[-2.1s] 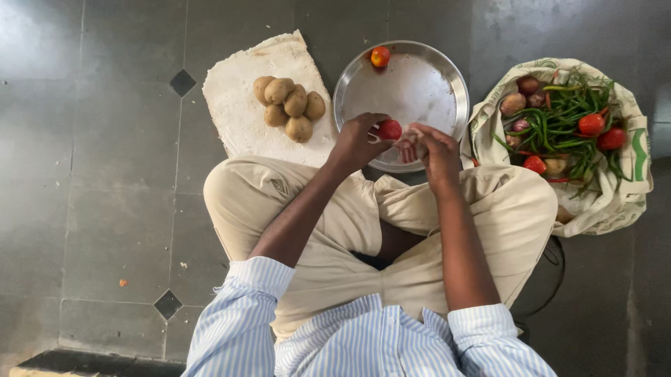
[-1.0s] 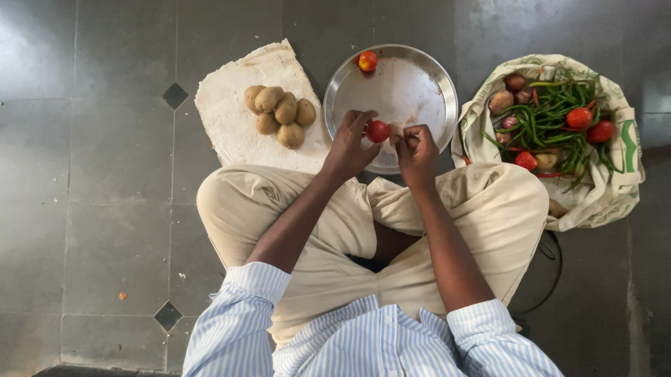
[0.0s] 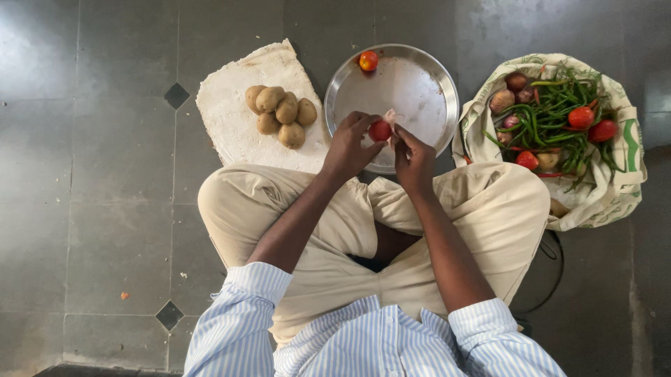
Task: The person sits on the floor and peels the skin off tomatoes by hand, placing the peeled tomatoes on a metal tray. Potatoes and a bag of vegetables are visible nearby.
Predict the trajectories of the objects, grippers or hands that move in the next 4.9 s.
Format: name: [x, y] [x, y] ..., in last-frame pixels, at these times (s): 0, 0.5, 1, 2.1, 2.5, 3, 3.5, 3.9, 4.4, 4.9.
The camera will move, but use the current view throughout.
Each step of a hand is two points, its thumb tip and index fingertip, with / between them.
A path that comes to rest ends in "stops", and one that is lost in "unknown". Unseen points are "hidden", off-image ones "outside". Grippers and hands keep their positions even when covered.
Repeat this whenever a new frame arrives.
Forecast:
small pink and white rag: [392, 126] [392, 135] [393, 140] [385, 129] [384, 132] [385, 130] [386, 122] [391, 120] [382, 125] [383, 122]
left hand: [381, 145]/[380, 117] [381, 146]/[385, 116] [382, 145]/[384, 119] [383, 142]/[379, 120] [381, 144]/[381, 121] [383, 142]/[381, 120] [377, 127]/[380, 111] [386, 142]/[380, 112] stops
right hand: [397, 138]/[395, 122] [399, 145]/[396, 132] [395, 139]/[390, 136] [399, 142]/[390, 119] [401, 139]/[388, 123] [402, 141]/[391, 118] [403, 142]/[396, 117] [401, 140]/[395, 120] [399, 145]/[387, 120] [398, 144]/[389, 117]

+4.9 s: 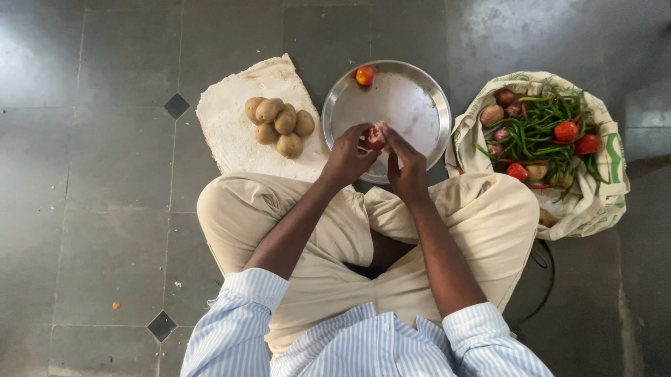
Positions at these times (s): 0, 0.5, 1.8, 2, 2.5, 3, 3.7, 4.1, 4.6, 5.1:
left hand: [379, 150]/[373, 123] [379, 152]/[374, 126] [383, 160]/[373, 134] [376, 160]/[371, 134] [378, 162]/[374, 134] [373, 160]/[371, 136] [379, 150]/[373, 142] [374, 143]/[373, 141] [367, 156]/[372, 139] [377, 160]/[373, 138]
right hand: [393, 152]/[384, 126] [392, 152]/[385, 129] [394, 156]/[386, 138] [394, 156]/[386, 137] [396, 157]/[387, 136] [392, 156]/[389, 141] [381, 153]/[387, 137] [379, 154]/[382, 138] [385, 156]/[390, 140] [383, 150]/[385, 137]

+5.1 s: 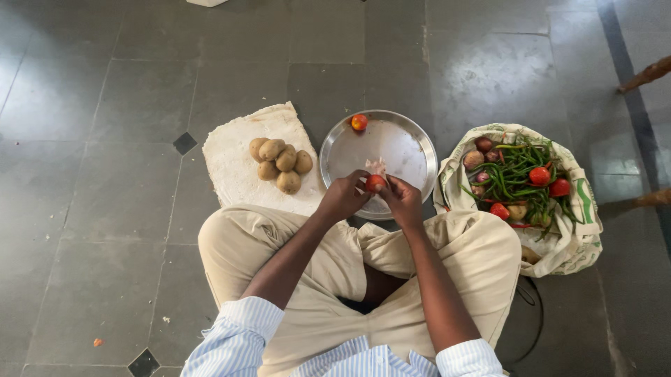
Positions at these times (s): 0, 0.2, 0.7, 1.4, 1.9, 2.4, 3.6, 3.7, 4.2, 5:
small red tomato: [374, 183] [375, 178] [368, 176] [361, 176] stops
small pink and white rag: [377, 169] [377, 165] [384, 171] [386, 173] [383, 174] [383, 175] [383, 176] [383, 177] [382, 177] [371, 197]
left hand: [371, 195]/[368, 174] [364, 187]/[367, 169] [359, 174]/[368, 166] [360, 170]/[371, 173] [368, 172]/[370, 172] [374, 182]/[368, 173] stops
right hand: [377, 186]/[379, 174] [374, 190]/[385, 170] [390, 178]/[392, 168] [395, 176]/[394, 171] [393, 177]/[392, 171] [393, 178]/[392, 172] [391, 178]/[391, 173] [391, 178]/[391, 173] [392, 178]/[391, 172] [373, 194]/[364, 170]

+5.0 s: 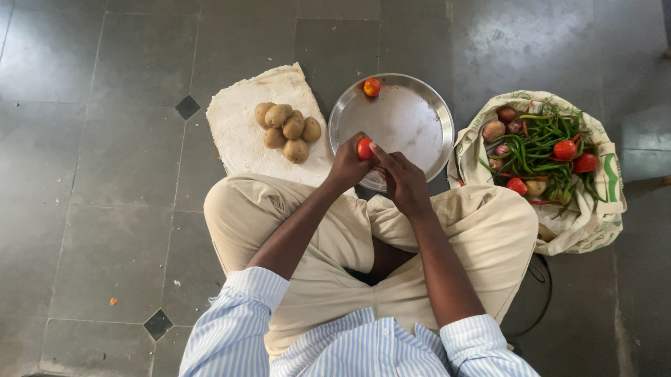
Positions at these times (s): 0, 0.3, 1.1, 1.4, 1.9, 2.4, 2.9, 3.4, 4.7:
right hand: [383, 169]/[374, 144] [379, 170]/[373, 145] [381, 171]/[375, 153] [387, 165]/[385, 149] [386, 166]/[384, 152] [381, 172]/[377, 155] [396, 162]/[392, 148] [377, 173]/[370, 145] [390, 168]/[385, 148]

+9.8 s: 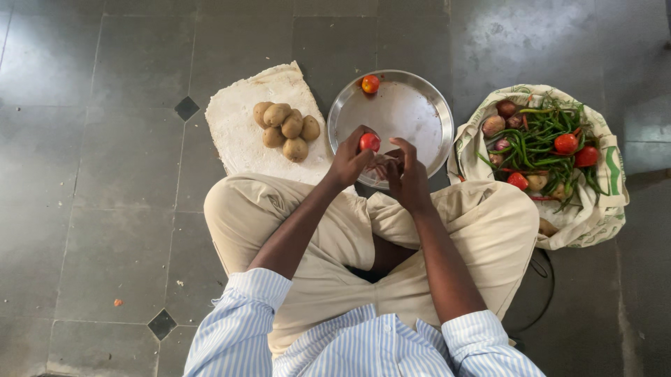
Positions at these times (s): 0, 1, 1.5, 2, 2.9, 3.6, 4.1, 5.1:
left hand: [369, 151]/[373, 140] [371, 142]/[376, 138] [376, 143]/[377, 141] [358, 135]/[374, 141] [372, 141]/[376, 141] [379, 143]/[383, 129] [380, 145]/[379, 132] [378, 148]/[379, 134]

